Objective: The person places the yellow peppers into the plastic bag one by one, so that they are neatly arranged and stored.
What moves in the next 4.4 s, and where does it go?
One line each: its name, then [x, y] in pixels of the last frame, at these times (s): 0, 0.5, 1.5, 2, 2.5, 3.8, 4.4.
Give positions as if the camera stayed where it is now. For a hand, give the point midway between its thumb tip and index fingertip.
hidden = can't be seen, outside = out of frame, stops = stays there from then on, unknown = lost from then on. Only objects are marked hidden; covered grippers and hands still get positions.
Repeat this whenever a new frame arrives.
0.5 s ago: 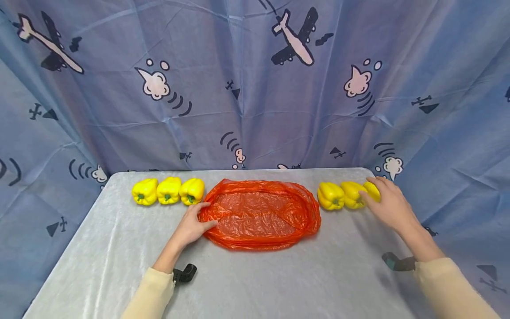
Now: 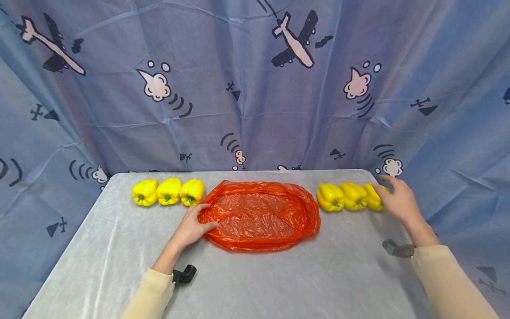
yellow bell pepper: [377, 197] [377, 197] [381, 200] [386, 194] [372, 183] [292, 181] [260, 188]
right hand: [386, 179] [389, 182] [390, 190] [394, 184] [379, 174] [297, 173] [264, 180]

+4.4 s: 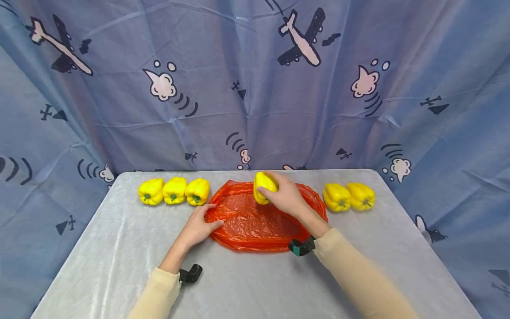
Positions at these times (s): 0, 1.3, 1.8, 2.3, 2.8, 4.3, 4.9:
yellow bell pepper: [265, 188] [238, 198] stops
right hand: [269, 179] [243, 189] [246, 188] [261, 184] [288, 179] [371, 181] [368, 188]

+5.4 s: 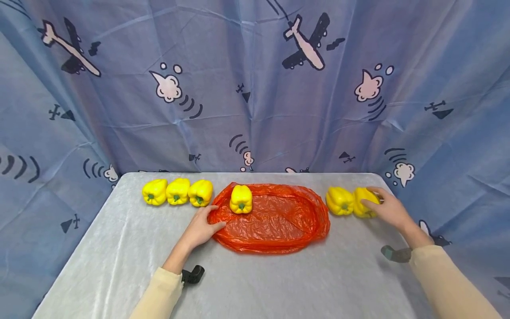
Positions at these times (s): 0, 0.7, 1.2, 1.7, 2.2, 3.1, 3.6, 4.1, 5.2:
yellow bell pepper: [366, 202] [371, 194] [363, 185] [341, 183] [316, 184] [279, 187] [268, 192] [264, 198] [263, 198]
right hand: [372, 192] [379, 184] [370, 176] [348, 174] [324, 175] [286, 178] [275, 182] [270, 188] [286, 182]

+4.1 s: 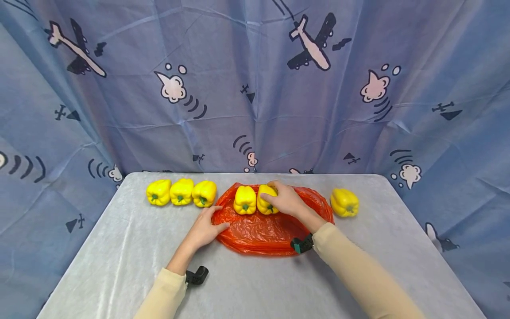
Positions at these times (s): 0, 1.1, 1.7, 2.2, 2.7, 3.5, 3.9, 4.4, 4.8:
right hand: [274, 189] [290, 184] [321, 178] [348, 177] [356, 182] [353, 191] [352, 194] [353, 190] [350, 183]

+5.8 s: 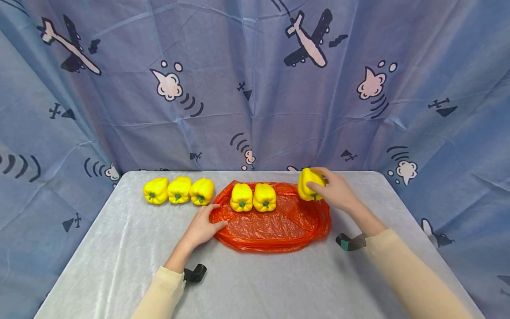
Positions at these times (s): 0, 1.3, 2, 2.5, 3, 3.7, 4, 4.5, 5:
yellow bell pepper: [310, 184] [287, 196] stops
left hand: [232, 213] [232, 213] [232, 213] [232, 213] [232, 212] [230, 210] [226, 207] [217, 190] [213, 180]
right hand: [318, 176] [293, 187] [307, 182] [325, 187] [324, 204] [319, 209] stops

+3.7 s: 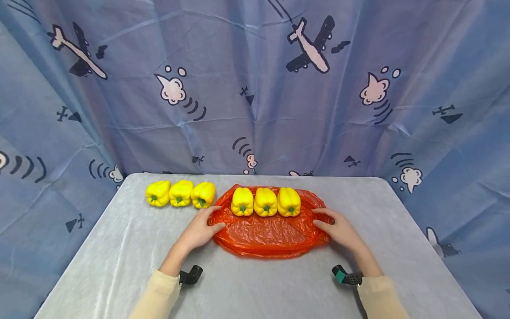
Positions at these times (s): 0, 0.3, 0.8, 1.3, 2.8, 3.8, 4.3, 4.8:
yellow bell pepper: [203, 195] [203, 195] [203, 195] [203, 195] [210, 194] [230, 188] [255, 198] [279, 214]
left hand: [231, 214] [226, 210] [218, 193] [214, 184] [225, 189] [246, 183] [271, 193] [294, 206]

